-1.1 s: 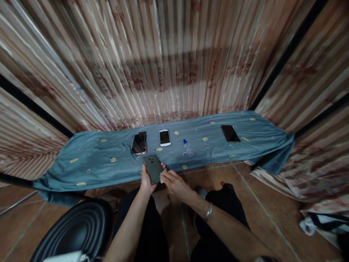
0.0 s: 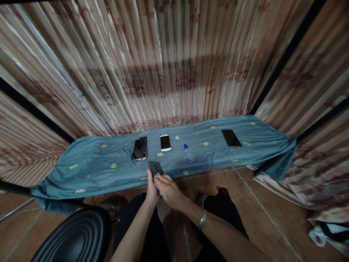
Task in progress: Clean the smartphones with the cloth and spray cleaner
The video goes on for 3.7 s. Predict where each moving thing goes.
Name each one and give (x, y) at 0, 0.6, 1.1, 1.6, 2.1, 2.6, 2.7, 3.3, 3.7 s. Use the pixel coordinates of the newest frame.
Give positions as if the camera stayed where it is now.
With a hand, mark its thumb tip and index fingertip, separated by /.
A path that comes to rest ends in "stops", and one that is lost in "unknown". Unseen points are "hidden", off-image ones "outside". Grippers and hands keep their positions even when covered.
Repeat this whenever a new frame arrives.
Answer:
smartphone with dark green back: (156, 172) (152, 173) (155, 174) (157, 182) (159, 191) (166, 178) (167, 177) (167, 173) (169, 170)
small grey cleaning cloth: (156, 179) (154, 181) hidden hidden hidden hidden hidden hidden (172, 159)
left hand: (149, 167)/(162, 173) (144, 167)/(158, 174) (150, 168)/(158, 167) unknown
right hand: (158, 185)/(151, 181) (156, 190)/(148, 184) (157, 178)/(149, 170) (158, 179)/(149, 170) (156, 178)/(147, 170) (164, 166)/(158, 155) (165, 164)/(161, 154) (169, 158)/(165, 156) (170, 156)/(167, 155)

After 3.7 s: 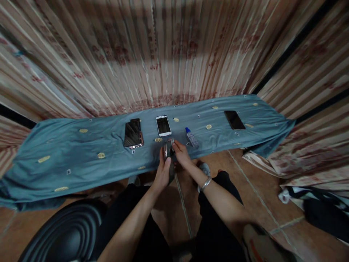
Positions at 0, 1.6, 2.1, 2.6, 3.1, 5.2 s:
smartphone with dark green back: (170, 159) (156, 159) (153, 157) (152, 153) (154, 154) (159, 151)
small grey cleaning cloth: (173, 146) (165, 169) (163, 173) (161, 179) (161, 180) (169, 175)
left hand: (168, 156)/(161, 148) (151, 148)/(158, 149) (146, 145)/(154, 146) (151, 146)/(151, 141) (158, 148)/(152, 140) (149, 146)/(148, 144)
right hand: (171, 142)/(166, 141) (161, 164)/(159, 167) (159, 166)/(158, 170) (157, 170)/(157, 171) (159, 173)/(159, 173) (164, 166)/(168, 172)

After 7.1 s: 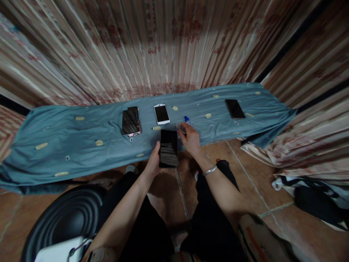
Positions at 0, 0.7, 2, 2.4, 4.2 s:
small grey cleaning cloth: (181, 130) (166, 136) (160, 142) (166, 138) hidden
right hand: (178, 130)/(177, 125) (170, 142)/(162, 132) (168, 150)/(157, 140) (171, 143)/(162, 130) (170, 143)/(164, 130)

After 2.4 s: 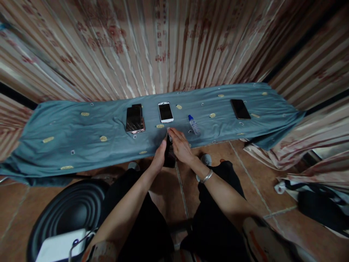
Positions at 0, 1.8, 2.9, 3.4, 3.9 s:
smartphone with dark green back: (170, 150) hidden (160, 143) (162, 146) (165, 148)

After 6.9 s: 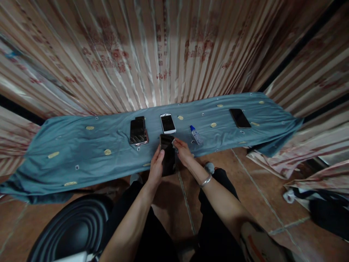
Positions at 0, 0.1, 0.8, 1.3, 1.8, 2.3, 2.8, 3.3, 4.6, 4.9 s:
smartphone with dark green back: (168, 154) (167, 154) (157, 150) (155, 150) (174, 161) (170, 161) (166, 154) (164, 153) (164, 153) (168, 154)
small grey cleaning cloth: (174, 143) (173, 144) (168, 163) (171, 173) (178, 145) (167, 153) (162, 168) (167, 169) (181, 151) (167, 164)
left hand: (163, 150)/(164, 143) (162, 149)/(163, 143) (152, 144)/(155, 141) (143, 143)/(154, 139) (163, 149)/(175, 146) (158, 148)/(173, 146) (151, 147)/(165, 143) (152, 145)/(166, 141) (150, 146)/(163, 142) (154, 147)/(169, 144)
right hand: (171, 140)/(169, 140) (170, 141)/(168, 141) (162, 158)/(161, 158) (168, 169)/(164, 169) (179, 148)/(172, 139) (174, 161)/(162, 152) (170, 173)/(155, 167) (173, 174)/(159, 176) (187, 156)/(178, 149) (173, 169)/(164, 159)

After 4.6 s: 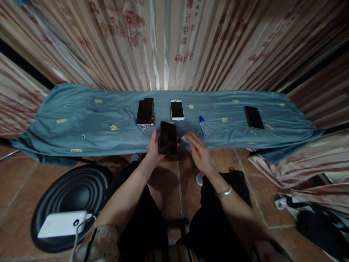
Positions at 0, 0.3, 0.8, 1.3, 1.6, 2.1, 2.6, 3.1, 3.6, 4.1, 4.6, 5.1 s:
smartphone with dark green back: (168, 138) (172, 139) (174, 142) (176, 147) (175, 149) (173, 144) (172, 138) (166, 133) (169, 135) (171, 139) (172, 142) (170, 139)
small grey cleaning cloth: (186, 138) (170, 149) (167, 147) (173, 138) (173, 135) (177, 129) (178, 125) (171, 127) (174, 126) (174, 127) (173, 128) (170, 130)
left hand: (155, 128)/(169, 127) (160, 130)/(174, 130) (162, 132)/(177, 133) (165, 133)/(180, 133) (168, 136)/(181, 135) (165, 133)/(177, 130) (165, 126)/(174, 126) (157, 123)/(168, 123) (161, 125)/(170, 125) (165, 128)/(174, 128) (167, 129)/(175, 128) (163, 128)/(172, 128)
right hand: (191, 145)/(183, 136) (175, 154)/(168, 143) (171, 155)/(165, 143) (177, 146)/(171, 133) (179, 144)/(170, 132) (181, 138)/(176, 125) (179, 132)/(177, 121) (174, 136)/(170, 124) (176, 134)/(173, 121) (175, 134)/(173, 121) (171, 137)/(173, 122) (167, 142)/(167, 127)

